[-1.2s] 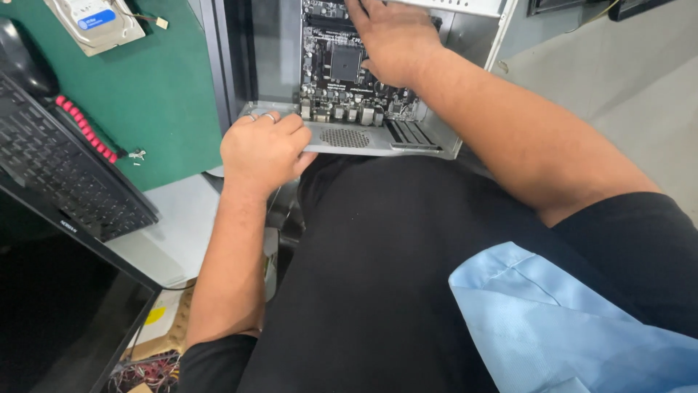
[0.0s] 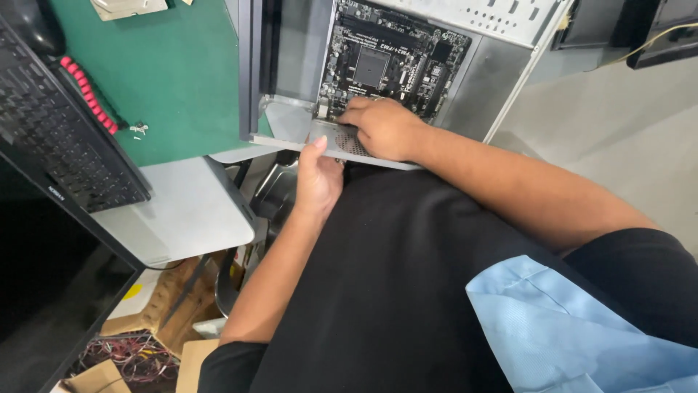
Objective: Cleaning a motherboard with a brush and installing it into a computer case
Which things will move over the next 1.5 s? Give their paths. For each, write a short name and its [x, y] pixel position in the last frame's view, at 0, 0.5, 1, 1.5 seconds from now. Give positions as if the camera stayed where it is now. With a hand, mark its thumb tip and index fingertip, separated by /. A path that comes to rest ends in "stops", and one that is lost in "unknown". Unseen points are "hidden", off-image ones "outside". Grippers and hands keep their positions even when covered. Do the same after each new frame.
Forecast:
left hand: [326, 132]/[331, 112] [337, 140]/[340, 125] [333, 144]/[339, 138] [334, 149]/[344, 135]
right hand: [360, 129]/[343, 125] [361, 126]/[345, 121] [352, 95]/[357, 2] [348, 93]/[362, 3]

